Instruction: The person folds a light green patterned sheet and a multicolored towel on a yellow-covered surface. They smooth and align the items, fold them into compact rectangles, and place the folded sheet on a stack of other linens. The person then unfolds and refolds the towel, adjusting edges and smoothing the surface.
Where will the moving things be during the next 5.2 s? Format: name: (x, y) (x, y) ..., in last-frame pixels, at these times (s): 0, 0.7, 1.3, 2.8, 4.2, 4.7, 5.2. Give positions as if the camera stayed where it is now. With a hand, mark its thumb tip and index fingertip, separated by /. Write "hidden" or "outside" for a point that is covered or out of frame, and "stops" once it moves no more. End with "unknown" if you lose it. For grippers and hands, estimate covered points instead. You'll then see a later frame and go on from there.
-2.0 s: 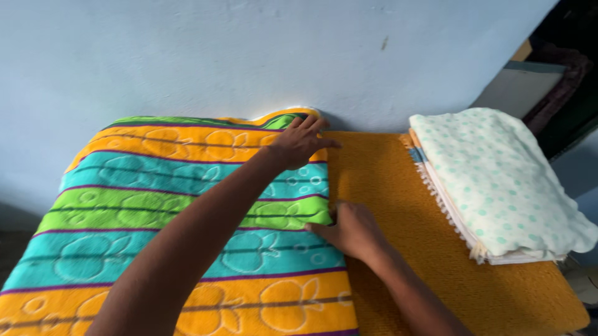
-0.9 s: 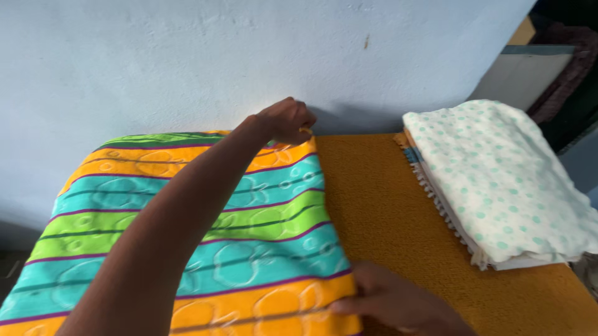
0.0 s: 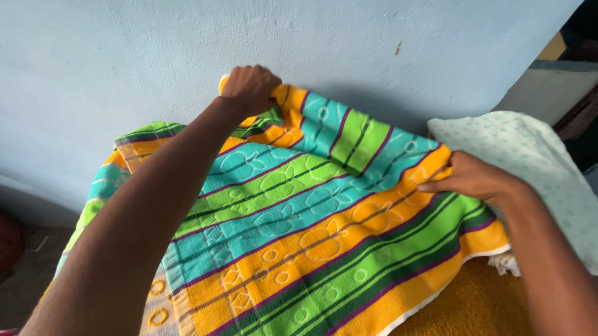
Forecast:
multicolored striped towel: (285, 210) (340, 203) (320, 219) (296, 211) (292, 207) (299, 205) (298, 206)
left hand: (272, 101)/(272, 87) (382, 46)/(388, 35) (281, 120)/(287, 113) (130, 129)/(111, 106) (179, 148)/(180, 159) (160, 116)/(160, 108) (156, 106)/(197, 128)
right hand: (423, 187)/(421, 174) (505, 245)/(508, 240) (366, 200)/(380, 183) (212, 143)/(210, 150) (203, 146)/(216, 138) (220, 132)/(225, 135) (211, 126)/(226, 138)

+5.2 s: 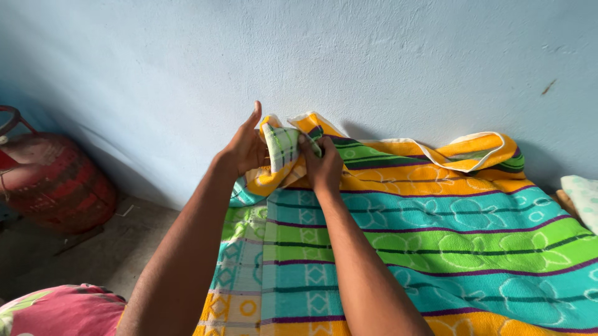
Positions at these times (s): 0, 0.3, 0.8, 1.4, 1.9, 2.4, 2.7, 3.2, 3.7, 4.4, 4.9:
multicolored striped towel: (388, 247) (392, 244) (391, 245) (372, 222) (361, 222) (371, 220) (342, 225) (348, 234) (347, 248) (337, 299) (349, 295)
left hand: (261, 111)/(290, 136) (280, 136)/(287, 132) (249, 107)/(253, 103) (248, 106)/(250, 100) (243, 105)/(243, 91) (255, 112)/(254, 93) (256, 109)/(249, 87) (275, 208)/(257, 202) (231, 218)/(220, 214) outside outside
right hand: (308, 139)/(316, 153) (311, 138)/(311, 144) (329, 135)/(331, 142) (266, 97)/(274, 105) (248, 106)/(253, 103) (261, 103)/(260, 96) (260, 97)/(260, 89) (267, 66)/(271, 65) (255, 158)/(253, 147) outside outside

